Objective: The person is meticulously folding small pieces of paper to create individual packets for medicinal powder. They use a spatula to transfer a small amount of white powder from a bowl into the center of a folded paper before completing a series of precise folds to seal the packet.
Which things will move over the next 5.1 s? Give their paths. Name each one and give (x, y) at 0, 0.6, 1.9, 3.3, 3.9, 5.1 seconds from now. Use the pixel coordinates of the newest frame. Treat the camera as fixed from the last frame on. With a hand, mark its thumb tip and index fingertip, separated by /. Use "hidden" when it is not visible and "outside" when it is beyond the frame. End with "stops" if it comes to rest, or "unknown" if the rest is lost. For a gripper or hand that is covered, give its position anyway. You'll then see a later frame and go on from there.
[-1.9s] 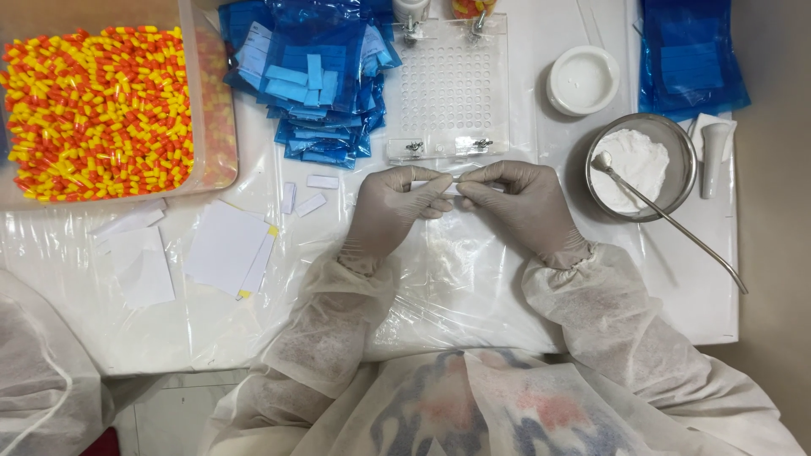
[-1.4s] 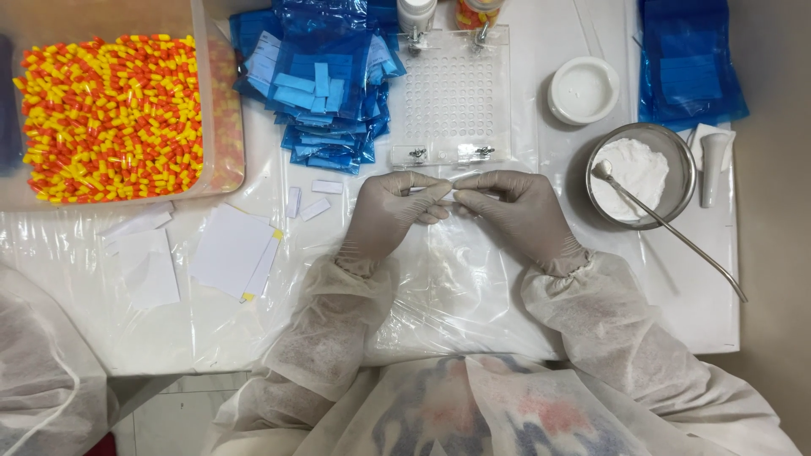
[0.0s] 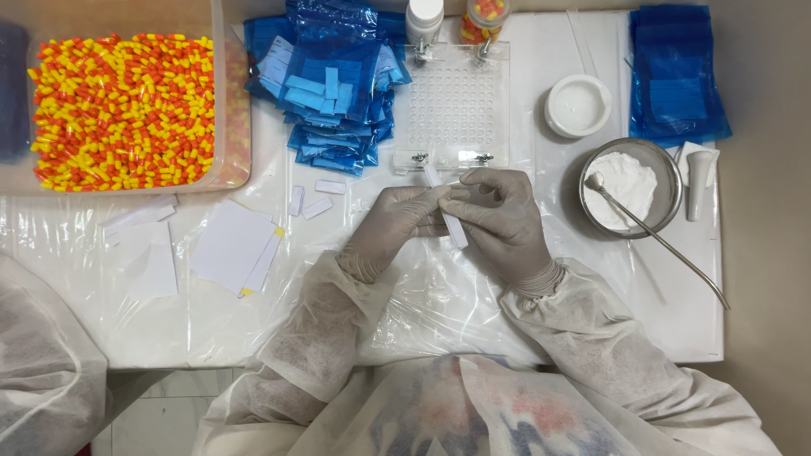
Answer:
folded white paper packet: (446, 209) (424, 195) (444, 190) (464, 193) (460, 189) (445, 185)
left hand: (458, 178)/(464, 200) (431, 169)/(441, 177) (447, 177)/(452, 160) (460, 196)/(468, 169) (449, 178)/(453, 153) (447, 176)/(454, 160)
right hand: (450, 211)/(440, 200) (438, 227)/(430, 208) (455, 203)/(456, 194) (476, 191)/(470, 171) (457, 210)/(462, 173) (451, 199)/(449, 189)

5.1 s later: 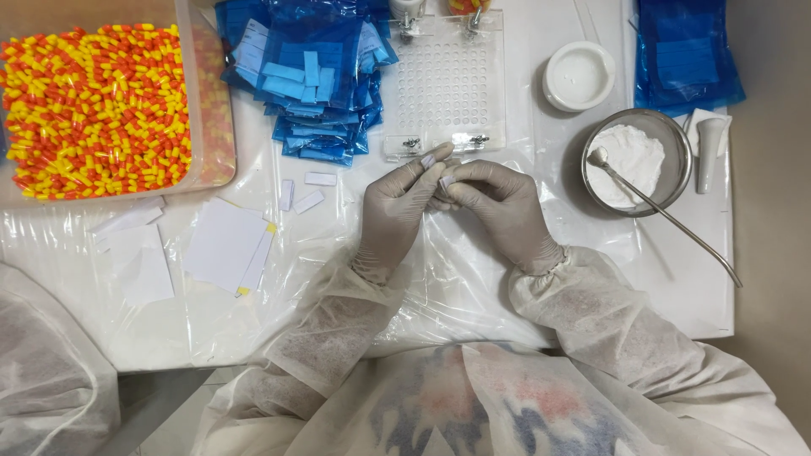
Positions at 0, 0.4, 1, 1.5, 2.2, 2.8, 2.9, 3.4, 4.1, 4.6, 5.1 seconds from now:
folded white paper packet: (438, 174) (427, 178) (448, 173) (442, 182) (449, 174) (462, 176) (463, 176) (463, 178) (467, 180) (468, 188) (453, 181)
left hand: (440, 164)/(446, 145) (413, 152)/(429, 142) (434, 166)/(445, 134) (428, 174)/(440, 135) (446, 184)/(455, 144) (454, 176)/(460, 154) (458, 177)/(462, 155) (458, 176)/(467, 162) (453, 183)/(459, 177) (459, 191)/(458, 182) (465, 186)/(453, 160)
right hand: (446, 188)/(443, 177) (446, 195)/(443, 186) (459, 176)/(447, 161) (449, 188)/(445, 177) (459, 181)/(459, 153) (469, 180)/(461, 144) (469, 180)/(463, 144) (475, 178)/(479, 151) (471, 190)/(476, 158) (465, 205)/(474, 150) (456, 188)/(460, 172)

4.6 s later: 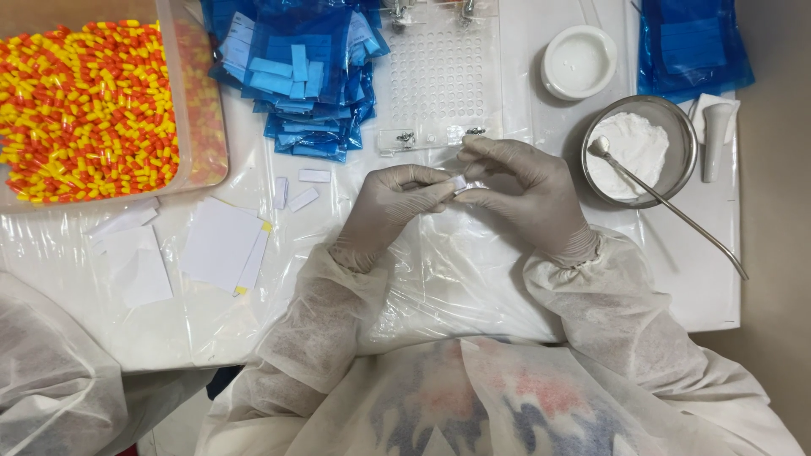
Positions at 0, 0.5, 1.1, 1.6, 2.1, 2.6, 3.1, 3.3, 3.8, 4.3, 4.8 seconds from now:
folded white paper packet: (460, 184) (444, 177) (449, 167) (460, 164) (459, 169) (457, 158) (453, 159) (453, 159) (455, 158) (453, 159) (461, 160)
left hand: (452, 187)/(451, 178) (457, 182)/(444, 156) (451, 173)/(448, 156) (444, 167)/(450, 148) (447, 175)/(449, 164) (448, 170)/(445, 159) (448, 170)/(445, 160) (451, 172)/(446, 162) (454, 173)/(436, 143) (460, 178)/(447, 144) (463, 182)/(452, 139)
right hand: (456, 202)/(465, 145) (447, 184)/(452, 168) (458, 170)/(460, 159) (451, 177)/(458, 146) (443, 185)/(449, 151) (450, 165)/(453, 160) (454, 164)/(450, 161) (448, 168)/(449, 158) (453, 163)/(455, 159) (449, 166)/(454, 169) (463, 161)/(461, 173)

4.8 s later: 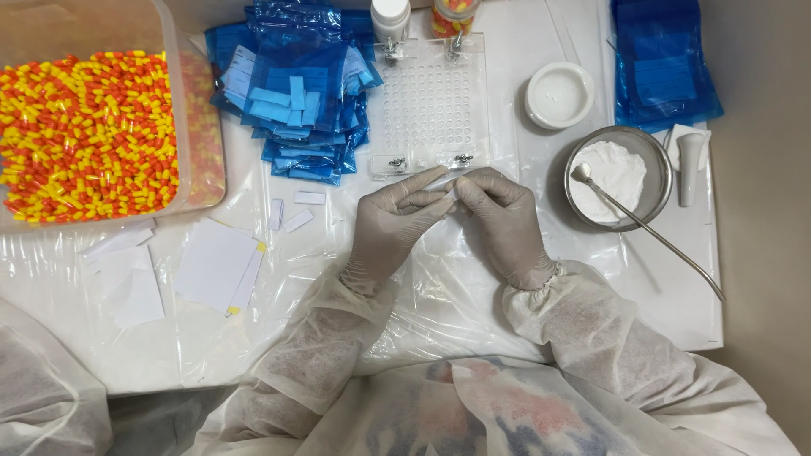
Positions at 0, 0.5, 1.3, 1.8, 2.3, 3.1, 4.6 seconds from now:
folded white paper packet: (450, 186) (453, 184) (442, 211) (440, 196) (445, 191) (450, 189) (440, 205)
left hand: (452, 206)/(441, 166) (454, 205)/(447, 170) (444, 199)/(450, 183) (437, 194)/(437, 188) (445, 197)/(441, 178) (439, 194)/(439, 182) (437, 207)/(436, 195)
right hand: (451, 187)/(450, 198) (447, 189)/(450, 196) (436, 204)/(437, 207) (438, 194)/(440, 201) (453, 178)/(440, 189) (439, 202)/(443, 179) (438, 193)/(437, 209)

